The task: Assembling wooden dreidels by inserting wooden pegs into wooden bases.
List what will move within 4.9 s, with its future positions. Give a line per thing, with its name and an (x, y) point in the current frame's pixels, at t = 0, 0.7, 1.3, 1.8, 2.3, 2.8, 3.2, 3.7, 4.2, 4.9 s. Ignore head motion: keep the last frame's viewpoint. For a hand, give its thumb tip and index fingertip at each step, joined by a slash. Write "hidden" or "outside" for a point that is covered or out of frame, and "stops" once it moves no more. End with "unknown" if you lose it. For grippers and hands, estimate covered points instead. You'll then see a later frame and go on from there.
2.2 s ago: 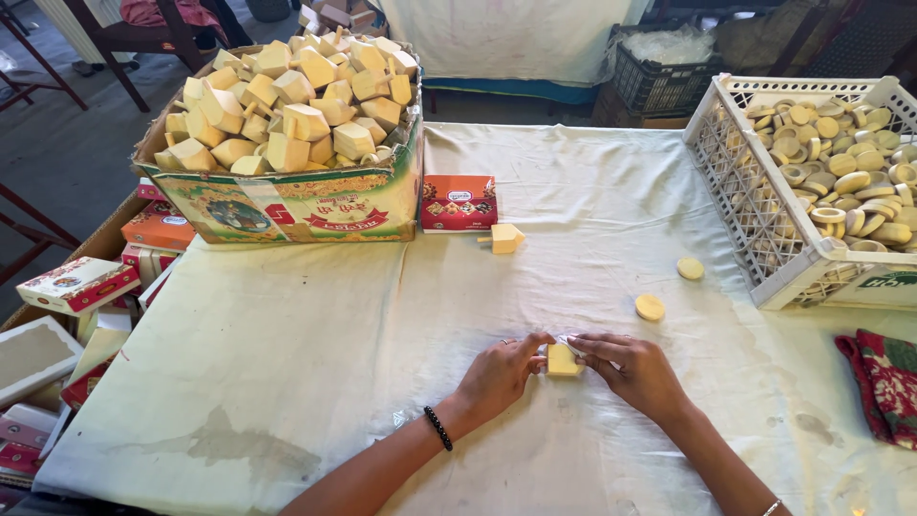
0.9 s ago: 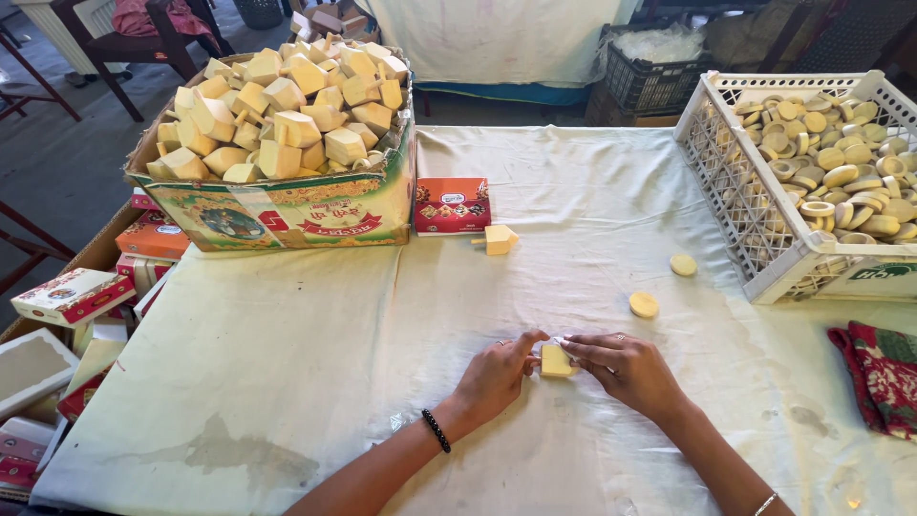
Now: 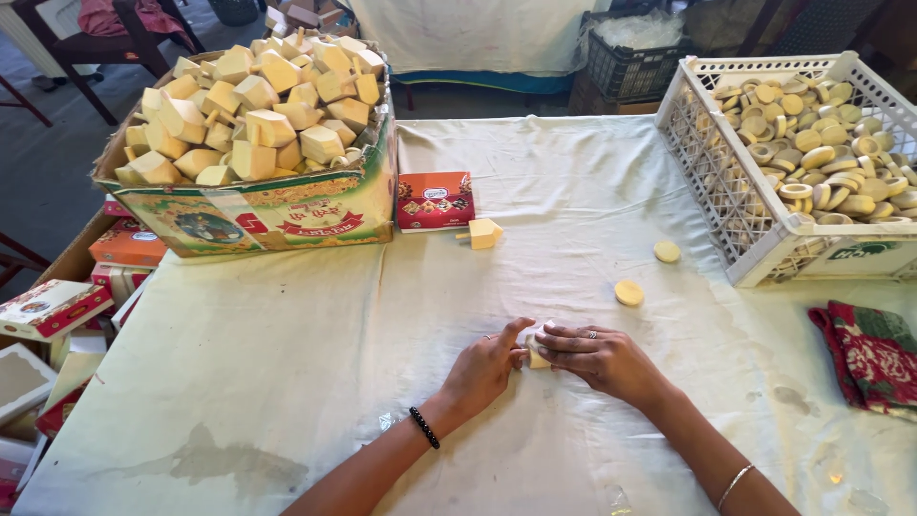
folded white sandpaper: (540, 334) (536, 337) (533, 348) (536, 339) (547, 334) (556, 336) (572, 332) (537, 343) (553, 349) (545, 342)
left hand: (518, 355)/(529, 320) (529, 357)/(533, 322) (529, 359)/(533, 321) (525, 358)/(536, 326) (531, 355)/(532, 336) (535, 362)/(540, 340) (529, 355)/(535, 328) (534, 362)/(535, 317) (526, 358)/(538, 316) (526, 357)/(537, 331)
right hand: (563, 367)/(541, 353) (556, 357)/(543, 336) (548, 374)/(529, 341) (561, 365)/(537, 339) (565, 337)/(540, 330) (563, 347)/(548, 336) (569, 342)/(567, 322) (556, 363)/(535, 338) (571, 361)/(547, 354) (574, 379)/(536, 368)

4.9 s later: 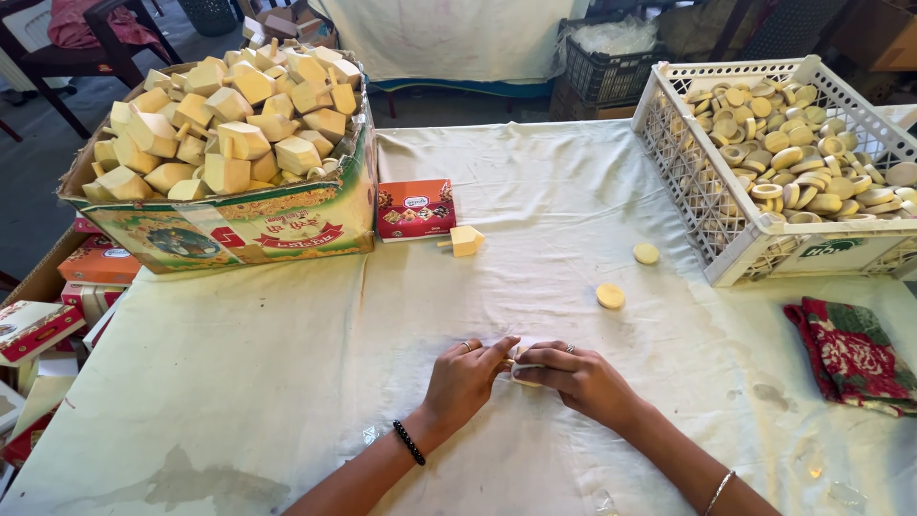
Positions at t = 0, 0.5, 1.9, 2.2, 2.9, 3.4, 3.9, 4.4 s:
wooden dreidel with peg: (523, 371) (525, 367) (519, 368) (519, 364) (532, 375) (524, 365) (525, 351) (543, 369)
folded white sandpaper: (526, 348) (529, 349) (521, 352) (525, 355) (540, 362) (542, 363) (532, 367) (555, 342)
left hand: (507, 364)/(517, 338) (496, 364)/(511, 338) (502, 363)/(503, 352) (503, 364)/(506, 355) (504, 366)/(509, 358) (504, 360)/(501, 356) (513, 375)/(514, 362) (517, 385)/(519, 373)
right hand: (555, 384)/(517, 375) (560, 374)/(524, 355) (530, 379)/(517, 357) (532, 379)/(515, 364) (541, 372)/(534, 354) (541, 375)/(535, 352) (537, 363)/(534, 349) (550, 351)/(546, 317)

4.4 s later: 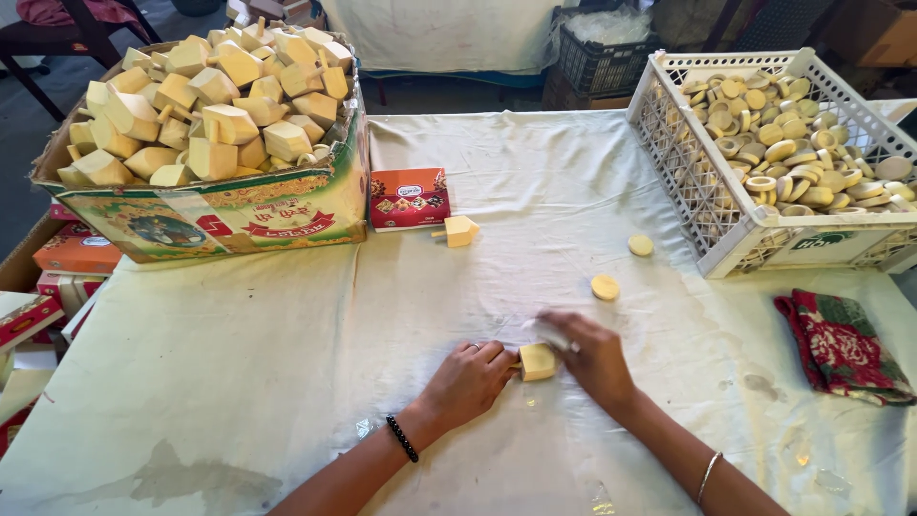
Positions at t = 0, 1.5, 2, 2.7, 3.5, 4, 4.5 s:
wooden dreidel with peg: (536, 361) (533, 361) (527, 367) (523, 367) (515, 367) (504, 360) (506, 348)
folded white sandpaper: (549, 334) (536, 339) (540, 346) (537, 345) (541, 355) (536, 349) (549, 327)
left hand: (510, 376)/(512, 365) (506, 357)/(504, 336) (516, 383)/(524, 347) (511, 384)/(517, 348) (525, 386)/(516, 349) (503, 375)/(517, 330) (512, 369)/(502, 307)
right hand: (544, 343)/(540, 309) (527, 382)/(513, 330) (529, 370)/(513, 329) (530, 360)/(524, 335) (531, 350)/(515, 347) (539, 345)/(525, 332) (550, 334)/(541, 314)

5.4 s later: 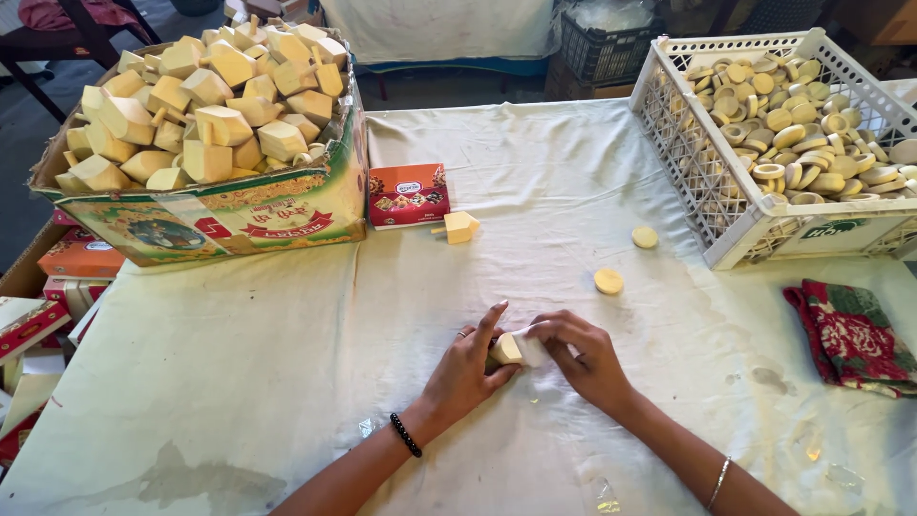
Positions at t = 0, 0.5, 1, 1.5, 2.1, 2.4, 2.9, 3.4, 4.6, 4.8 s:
folded white sandpaper: (532, 348) (517, 369) (540, 331) (518, 342) (529, 339) (519, 349) (522, 344) (517, 345) (544, 333) (531, 328)
right hand: (544, 347)/(530, 335) (522, 368)/(507, 353) (542, 341)/(535, 325) (529, 360)/(517, 334) (541, 355)/(523, 335) (533, 367)/(516, 350) (534, 362)/(518, 345) (532, 363)/(512, 339) (545, 339)/(537, 322) (540, 349)/(526, 329)

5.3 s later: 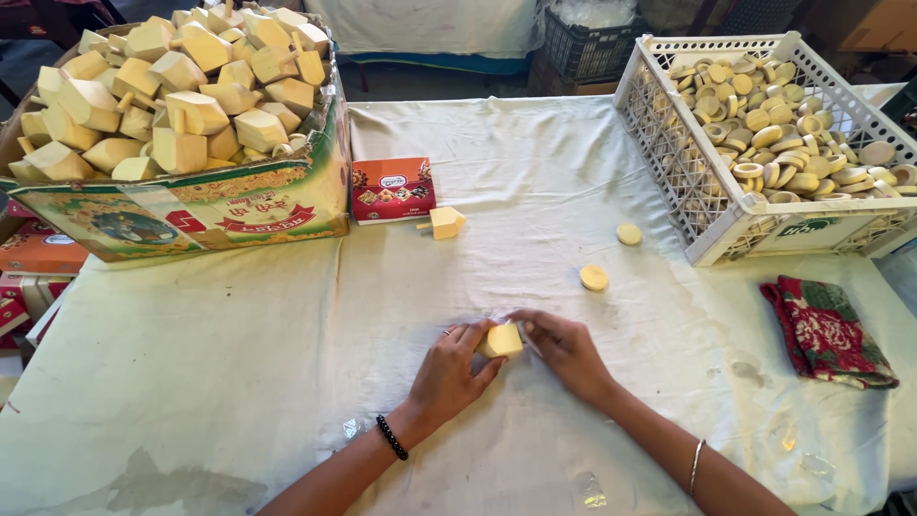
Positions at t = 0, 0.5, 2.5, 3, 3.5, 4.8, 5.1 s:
wooden dreidel with peg: (502, 340) (516, 351) (501, 363) (497, 343) (503, 348) (494, 352) (484, 357)
folded white sandpaper: (516, 324) hidden hidden hidden hidden (518, 357) (504, 354)
left hand: (501, 361)/(491, 321) (508, 371)/(507, 334) unknown
right hand: (530, 328)/(513, 316) (521, 354)/(496, 323) (490, 377)/(483, 338) (498, 360)/(488, 328) (510, 356)/(489, 325) (513, 363)/(507, 338) (504, 356)/(503, 342)

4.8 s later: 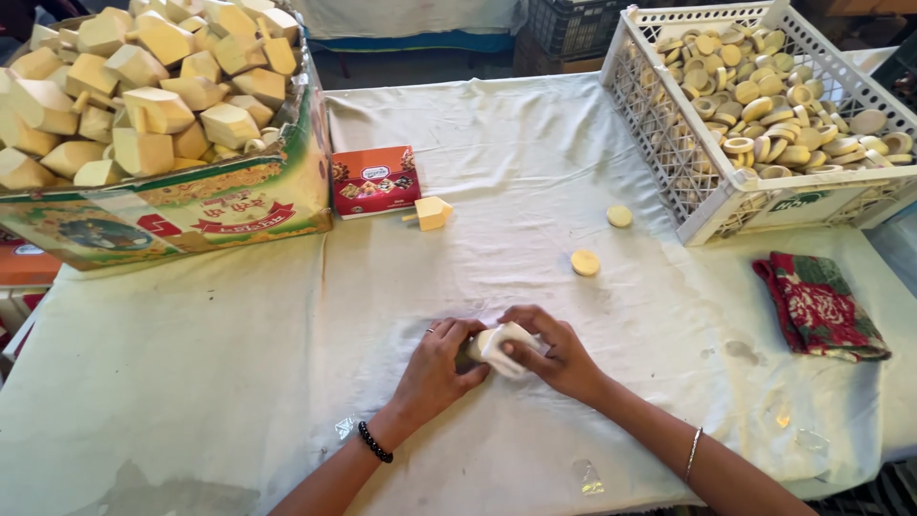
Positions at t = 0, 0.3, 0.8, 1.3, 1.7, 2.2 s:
wooden dreidel with peg: (484, 344) (475, 350) (482, 335) (475, 321) (481, 339) hidden
folded white sandpaper: (509, 348) (494, 347) (504, 314) (474, 351) (507, 329) (629, 267)
left hand: (484, 371)/(478, 330) (486, 370)/(487, 329) (483, 353)/(471, 318) (461, 335)/(475, 341) (471, 343)/(487, 336) (529, 330)/(535, 310)
right hand: (504, 355)/(497, 330) (494, 349)/(492, 334) (516, 333)/(506, 322) (499, 354)/(476, 341) (514, 327)/(506, 309) (632, 263)/(649, 260)

